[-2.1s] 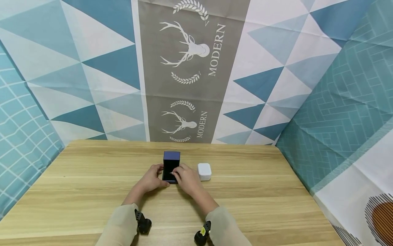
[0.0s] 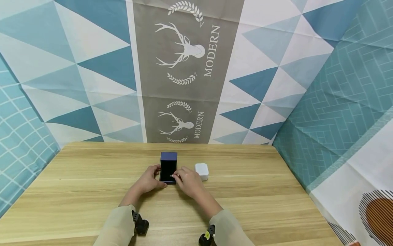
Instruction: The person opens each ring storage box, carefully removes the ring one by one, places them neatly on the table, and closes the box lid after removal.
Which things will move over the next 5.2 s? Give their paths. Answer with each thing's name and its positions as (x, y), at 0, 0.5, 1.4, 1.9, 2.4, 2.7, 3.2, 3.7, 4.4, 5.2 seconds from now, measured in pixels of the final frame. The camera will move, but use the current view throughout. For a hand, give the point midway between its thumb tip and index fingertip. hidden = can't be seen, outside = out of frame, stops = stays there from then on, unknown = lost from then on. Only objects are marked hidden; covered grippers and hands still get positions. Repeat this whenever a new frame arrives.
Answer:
small silver ring: (171, 176) (171, 177) (172, 179) (172, 181) (171, 182) (171, 183) (170, 184) (170, 185) (169, 189) (169, 190)
right hand: (169, 177) (169, 179) (169, 182) (169, 183) (169, 184) (169, 184) (168, 185) (167, 187) (166, 191) (166, 193)

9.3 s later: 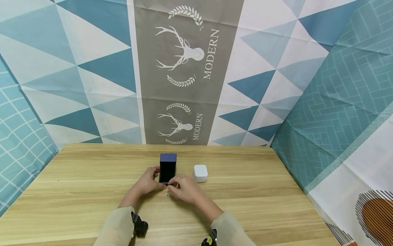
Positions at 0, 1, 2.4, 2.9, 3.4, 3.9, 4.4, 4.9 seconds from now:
right hand: (164, 188) (168, 171) (172, 158) stops

